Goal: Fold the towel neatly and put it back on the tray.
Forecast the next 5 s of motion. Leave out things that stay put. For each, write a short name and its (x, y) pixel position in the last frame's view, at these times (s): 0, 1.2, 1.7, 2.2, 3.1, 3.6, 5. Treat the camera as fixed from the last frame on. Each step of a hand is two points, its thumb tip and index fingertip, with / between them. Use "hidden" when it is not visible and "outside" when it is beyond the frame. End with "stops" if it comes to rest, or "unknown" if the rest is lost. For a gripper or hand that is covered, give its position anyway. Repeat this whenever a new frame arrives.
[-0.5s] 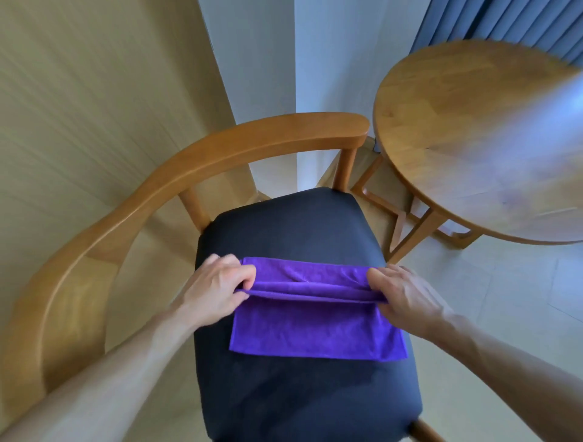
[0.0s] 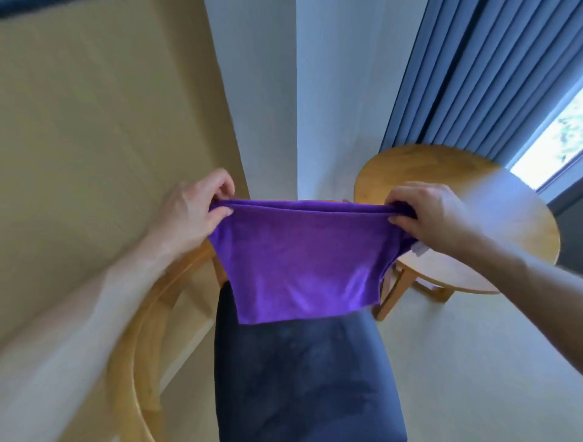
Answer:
purple towel: (308, 259) (311, 353) (311, 348) (304, 343) (333, 338) (341, 339) (312, 317)
left hand: (228, 211)/(230, 198) (259, 320)/(259, 319) (258, 317)/(255, 316) (257, 320)/(250, 318) (320, 302)/(320, 301) (321, 313)/(304, 302) (299, 306)/(282, 311)
right hand: (397, 221)/(391, 212) (364, 317)/(358, 315) (360, 317)/(363, 314) (317, 353)/(317, 339) (356, 362)/(359, 358) (364, 349)/(385, 360) (325, 311)/(333, 316)

